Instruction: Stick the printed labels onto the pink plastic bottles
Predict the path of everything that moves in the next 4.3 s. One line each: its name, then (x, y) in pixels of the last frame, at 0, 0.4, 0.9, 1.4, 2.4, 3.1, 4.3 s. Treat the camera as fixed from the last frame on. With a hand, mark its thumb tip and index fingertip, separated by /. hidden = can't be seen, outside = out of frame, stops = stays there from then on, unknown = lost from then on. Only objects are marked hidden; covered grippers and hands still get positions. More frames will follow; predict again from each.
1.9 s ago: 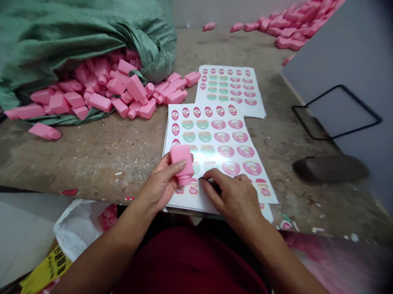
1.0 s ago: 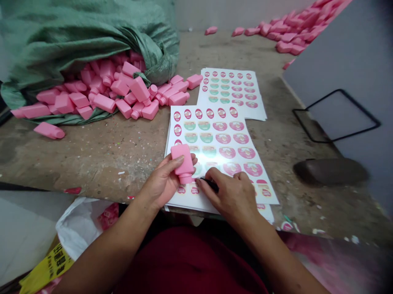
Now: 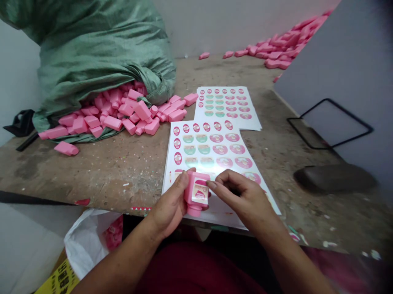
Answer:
pink plastic bottle: (197, 194) (198, 197) (84, 260) hidden hidden hidden hidden
pink plastic bottle: (66, 149) (66, 149) (66, 149) (70, 153) (179, 170) stops
black tweezers: (223, 187) (231, 185) (213, 191) (198, 195) (204, 194) stops
left hand: (187, 170)/(198, 170) (209, 196)/(202, 181) (97, 242)/(105, 209) (81, 144)/(77, 141) (178, 166)/(180, 158) stops
right hand: (207, 182)/(219, 192) (211, 180)/(218, 183) unknown

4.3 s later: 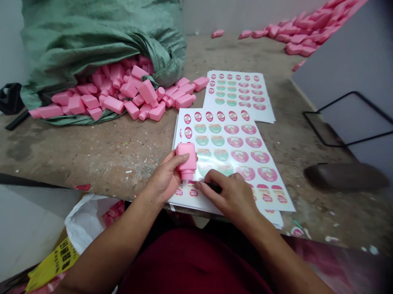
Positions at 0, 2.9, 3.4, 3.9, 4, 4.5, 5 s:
pink plastic bottle: hidden hidden (117, 151) (121, 155) (116, 154) (156, 174) (172, 159)
black tweezers: (211, 185) hidden hidden (215, 184) (215, 182) (222, 191) (246, 184)
left hand: (190, 155)/(191, 146) (76, 94)/(75, 94) (112, 100)/(110, 99) (118, 151)/(112, 141) (119, 163)/(114, 149) (159, 166)/(157, 154) (189, 152)/(183, 142)

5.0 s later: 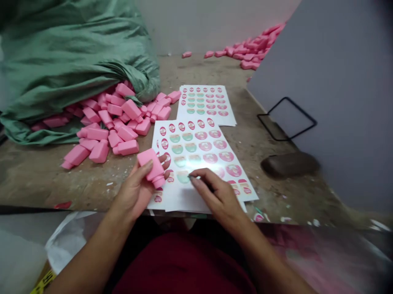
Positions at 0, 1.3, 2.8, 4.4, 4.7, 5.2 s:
pink plastic bottle: (151, 167) (168, 159) (174, 181) hidden hidden hidden
pink plastic bottle: (127, 148) (127, 148) (127, 148) (131, 147) (152, 157) (163, 165)
black tweezers: (201, 180) (183, 170) (187, 166) hidden (256, 186) (241, 180)
white sheet of printed labels: (198, 159) (198, 159) (198, 159) (194, 162) (196, 162) (187, 158)
left hand: (154, 160)/(153, 151) (160, 148)/(164, 144) (156, 156)/(168, 157) (135, 151)/(136, 140) (150, 144)/(155, 144) (169, 158)/(172, 154)
right hand: (191, 180)/(187, 179) (177, 169)/(179, 172) (173, 165)/(180, 173) (260, 172)/(253, 181) (254, 169)/(253, 176) (231, 178)/(231, 181)

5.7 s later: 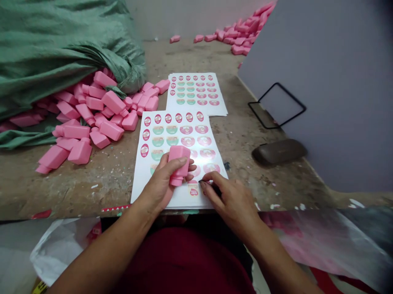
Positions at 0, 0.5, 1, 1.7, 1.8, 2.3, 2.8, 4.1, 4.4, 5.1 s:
pink plastic bottle: (179, 164) (183, 164) (180, 164) (181, 164) (182, 164) (190, 175) (193, 180) hidden hidden hidden
pink plastic bottle: (80, 151) (80, 151) (80, 151) (80, 151) (80, 151) (80, 151) (80, 151) (82, 146) (144, 153) (195, 163)
black tweezers: (212, 185) (209, 185) (210, 185) (209, 184) (207, 184) hidden hidden (222, 176) (226, 183) (225, 185)
pink and cream label: (193, 189) (193, 189) (193, 189) (193, 189) (193, 189) (202, 182) (196, 179) hidden hidden hidden
left hand: (188, 158)/(185, 154) (181, 156)/(185, 154) (179, 155)/(186, 153) (180, 155)/(185, 153) (180, 155)/(186, 154) (188, 156)/(191, 154) (185, 157)/(195, 160) (86, 154)/(84, 139) (156, 151)/(148, 137) (202, 157)/(197, 150)
right hand: (205, 182)/(204, 184) (203, 180)/(203, 185) (203, 181)/(204, 184) (200, 180)/(203, 184) (198, 179)/(205, 184) (207, 168)/(221, 179) (203, 167)/(214, 177) (216, 173)/(217, 179) (214, 181)/(215, 184) (218, 180)/(217, 184)

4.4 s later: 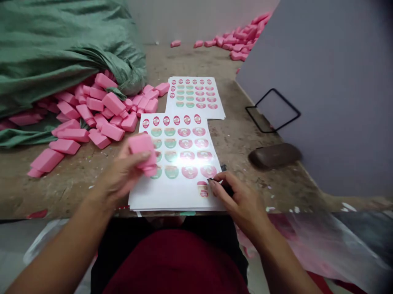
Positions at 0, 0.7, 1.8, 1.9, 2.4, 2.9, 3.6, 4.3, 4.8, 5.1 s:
pink plastic bottle: (143, 154) (194, 163) (195, 164) (194, 164) (195, 164) (197, 169) (201, 183) (177, 192) hidden hidden
pink plastic bottle: (45, 162) (45, 162) (45, 162) (45, 162) (45, 162) (45, 162) (45, 162) (45, 162) (13, 167) (32, 157)
black tweezers: (222, 185) (221, 187) (221, 186) (222, 186) (217, 186) (243, 178) (224, 176) (209, 174) (219, 175) (224, 175)
pink and cream label: (203, 189) (203, 189) (203, 189) (203, 189) (203, 190) (220, 186) (204, 180) (181, 185) hidden hidden
left hand: (155, 152)/(147, 138) (200, 159)/(195, 152) (200, 161)/(193, 152) (199, 161)/(194, 153) (198, 159)/(198, 152) (201, 158)/(197, 151) (198, 160)/(199, 158) (195, 196)/(182, 172) (38, 176)/(37, 166) (64, 157)/(54, 149)
right hand: (211, 183)/(212, 186) (215, 182)/(214, 186) (213, 182)/(213, 186) (213, 182)/(213, 186) (207, 181)/(214, 186) (226, 173)/(236, 184) (210, 169)/(220, 180) (194, 176)/(203, 173) unknown

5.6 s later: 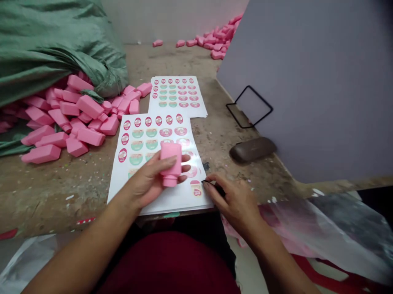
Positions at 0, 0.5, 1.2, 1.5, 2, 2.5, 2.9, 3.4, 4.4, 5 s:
pink plastic bottle: (171, 163) (184, 164) stops
left hand: (176, 156)/(178, 150) (190, 159)/(191, 152) (191, 159)/(190, 153) (190, 159)/(191, 154) stops
right hand: (208, 184)/(205, 184) (207, 181)/(205, 184) (206, 180)/(205, 183) (204, 180)/(203, 182) (206, 178)/(206, 182) (206, 180)/(205, 183) (206, 180)/(204, 182) (207, 181)/(206, 183) (200, 182)/(207, 184) (199, 181)/(207, 185)

